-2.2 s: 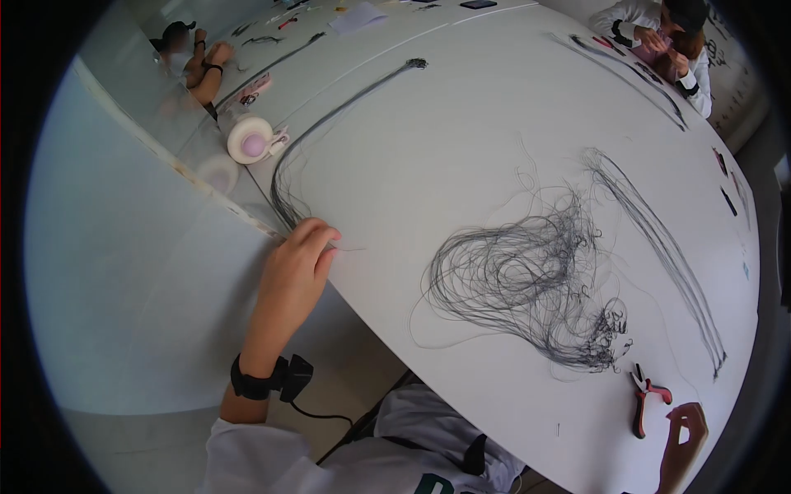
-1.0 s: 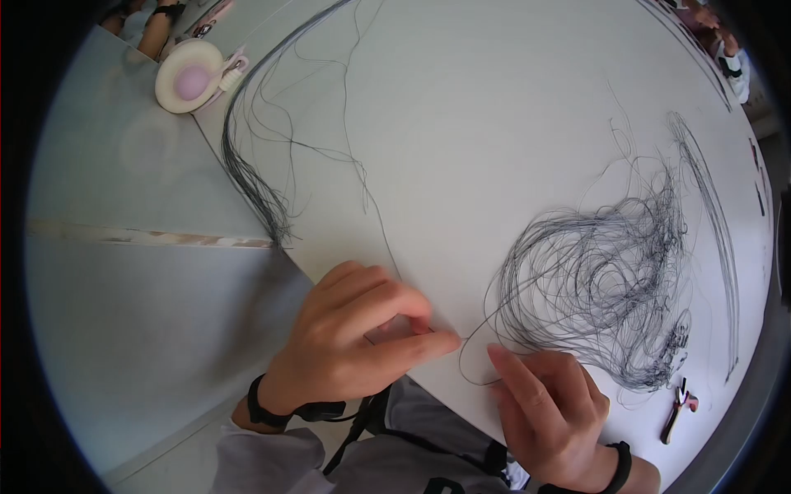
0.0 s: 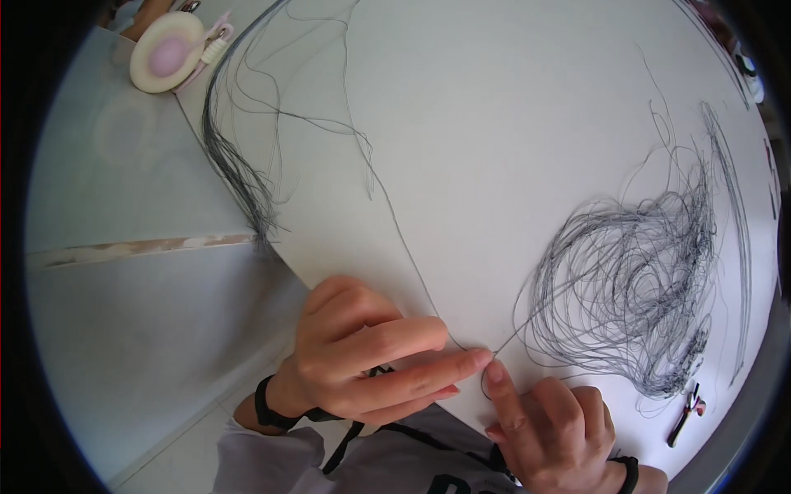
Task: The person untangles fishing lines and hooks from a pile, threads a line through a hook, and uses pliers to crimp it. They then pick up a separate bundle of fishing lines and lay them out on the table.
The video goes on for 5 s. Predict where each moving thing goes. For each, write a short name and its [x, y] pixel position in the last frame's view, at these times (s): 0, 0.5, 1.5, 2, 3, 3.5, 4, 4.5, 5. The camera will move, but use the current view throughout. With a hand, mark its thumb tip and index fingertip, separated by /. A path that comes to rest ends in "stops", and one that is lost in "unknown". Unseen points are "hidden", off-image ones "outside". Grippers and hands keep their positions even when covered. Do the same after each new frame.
single dark fishing line: [374, 173] [380, 172] [390, 178] [393, 180] [383, 152] [389, 150] [388, 129] [391, 140] [393, 153]
left hand: [451, 381]/[480, 358] [447, 387]/[464, 357] [431, 380]/[471, 365] [437, 379]/[471, 362] [403, 360]/[429, 320] [418, 375]/[430, 338] [375, 352]/[370, 351] [354, 340]/[349, 347] [378, 347]/[369, 354]
right hand: [510, 404]/[505, 377] [502, 409]/[488, 377] [508, 408]/[485, 376] [511, 407]/[485, 377] [495, 421]/[493, 379] [510, 431]/[532, 382] [516, 445]/[540, 409] [497, 445]/[512, 413] [446, 381]/[435, 383]

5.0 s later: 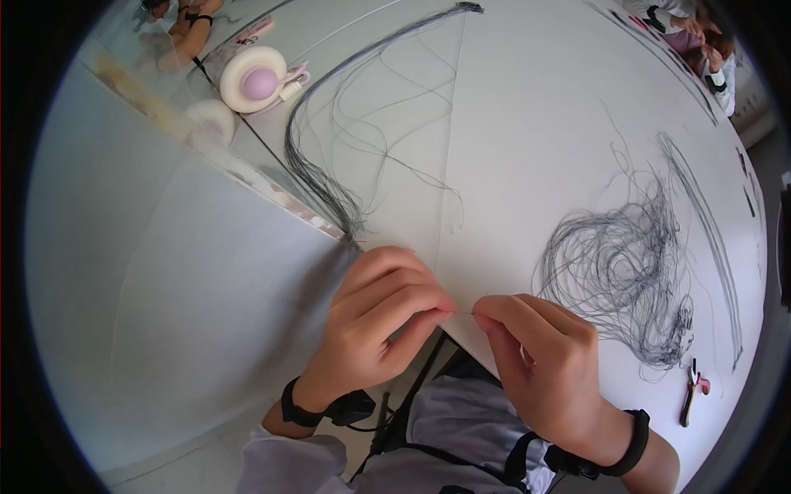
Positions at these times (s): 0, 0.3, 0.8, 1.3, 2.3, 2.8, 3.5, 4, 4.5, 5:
single dark fishing line: [445, 185] [443, 184] [442, 181] [437, 167] [488, 110] stops
thin fishing line with hook: hidden hidden [703, 293] [703, 293] [703, 293] [702, 320] [702, 329] [703, 330] [706, 331] [708, 319]
left hand: [442, 309]/[442, 304] [439, 300]/[442, 293] [430, 293]/[433, 286] [423, 279]/[426, 275] [448, 256]/[448, 208] [700, 345]/[709, 327] [705, 358]/[714, 351] [711, 350]/[719, 347] [711, 325]/[715, 325] [712, 315]/[713, 313]
right hand: [494, 320]/[489, 317] [483, 331]/[479, 326] [494, 324]/[494, 322] [525, 346]/[525, 341] [697, 404]/[702, 408] [716, 355]/[722, 352] [708, 372]/[714, 366] [710, 371]/[716, 366] [713, 364]/[716, 361] [715, 358]/[717, 356]

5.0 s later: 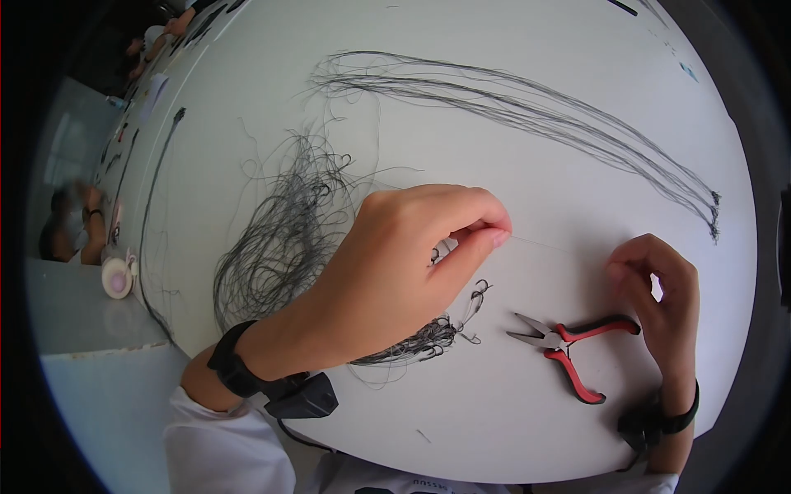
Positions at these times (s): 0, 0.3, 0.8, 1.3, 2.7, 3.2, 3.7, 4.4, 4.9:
thin fishing line with hook: [512, 235] [514, 225] [541, 190] [548, 201] stops
fishing line with black hook: [480, 290] [480, 290] [480, 290] [480, 290] [463, 319] [492, 317] [487, 305] [485, 419] [492, 400]
left hand: [486, 236]/[490, 231] [480, 229]/[492, 213] [449, 238]/[484, 201] [342, 320]/[339, 306] [348, 367]/[343, 360] [352, 365]/[345, 358] [352, 366]/[346, 357] [434, 427]/[463, 402] [380, 395]/[411, 412]
right hand: [618, 272]/[617, 269] [624, 262]/[623, 258] [665, 284]/[658, 268] [667, 332]/[678, 281] [491, 322]/[471, 313] [511, 316]/[504, 314] [519, 311]/[506, 302] [490, 444]/[491, 422] [538, 414]/[533, 413]

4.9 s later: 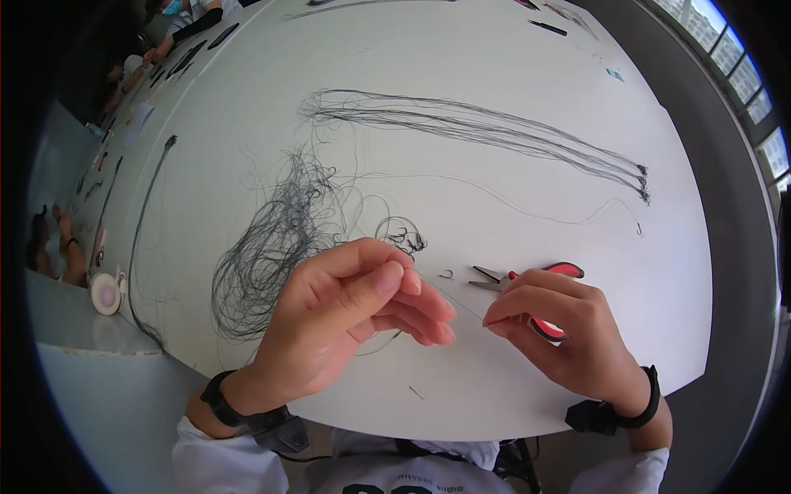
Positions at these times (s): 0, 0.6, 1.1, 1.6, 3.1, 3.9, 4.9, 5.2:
fishing line with black hook: [463, 309] [514, 329] [480, 271] [434, 330] [439, 318] [461, 272] [480, 266] [461, 269]
left hand: [385, 259]/[405, 287] [432, 342]/[434, 348] [366, 306]/[383, 341] [382, 245]/[403, 274] [410, 293]/[433, 317] [395, 266]/[421, 288] [416, 303]/[433, 321] [415, 305]/[435, 320]
right hand: [505, 324]/[498, 316] [547, 330]/[539, 315] [524, 276]/[529, 263] [466, 377]/[452, 361] [469, 330]/[451, 317] [503, 291]/[489, 284] [541, 262]/[519, 258] [523, 270]/[508, 265]

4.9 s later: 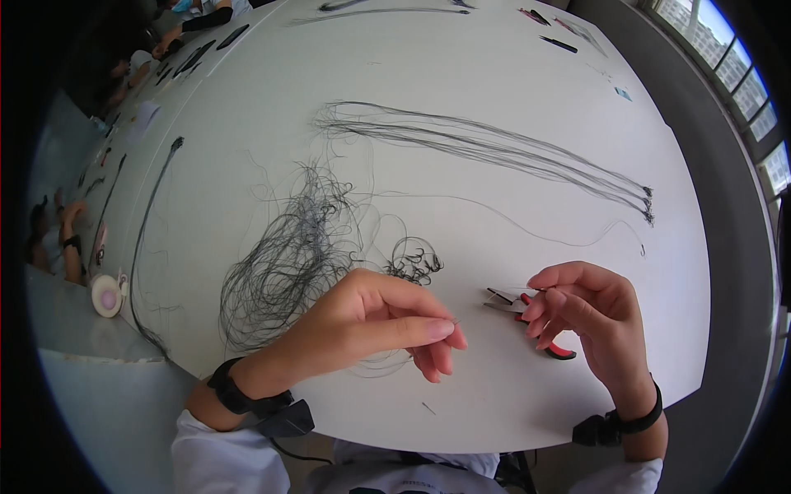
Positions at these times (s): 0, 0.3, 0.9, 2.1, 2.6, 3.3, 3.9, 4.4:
fishing line with black hook: [513, 301] [499, 301] [533, 287] [437, 381] [444, 414] [534, 306] [498, 278] [463, 340]
left hand: [443, 329]/[457, 345] [442, 331]/[459, 344] [453, 323]/[468, 329] [401, 236]/[433, 236] [434, 323]/[456, 333] [457, 374]/[475, 381] [398, 291]/[444, 313] [437, 303]/[465, 315]
right hand: [557, 290]/[536, 285] [539, 295]/[524, 290] [569, 274]/[564, 274] [471, 431]/[462, 427] [511, 433]/[500, 434] [589, 254]/[573, 248] [551, 271]/[539, 265] [492, 356]/[485, 352]

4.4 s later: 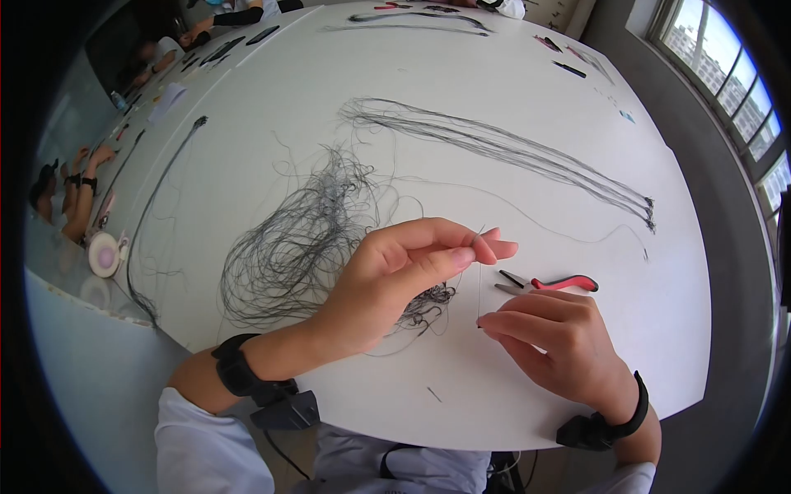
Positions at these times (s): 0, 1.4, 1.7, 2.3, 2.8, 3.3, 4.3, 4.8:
red-handled pliers: [540, 288] [540, 288] [542, 294] [534, 306] [537, 315] [537, 313] [541, 290] [537, 301]
fishing line with black hook: [480, 303] [488, 312] [484, 302] [472, 285] [473, 285] [473, 285] [480, 296] [500, 344]
left hand: [459, 254]/[486, 268] [464, 326]/[473, 324] [458, 315]/[467, 310] [448, 297]/[457, 292] [446, 296]/[454, 289] [454, 296]/[459, 291] [454, 304]/[464, 302] [480, 349]/[488, 345]
right hand: [506, 331]/[500, 323] [530, 310]/[539, 284] [552, 320]/[559, 297] [511, 334]/[550, 316] [514, 339]/[552, 325] [520, 334]/[549, 322] [544, 318]/[552, 308] [506, 343]/[513, 305]

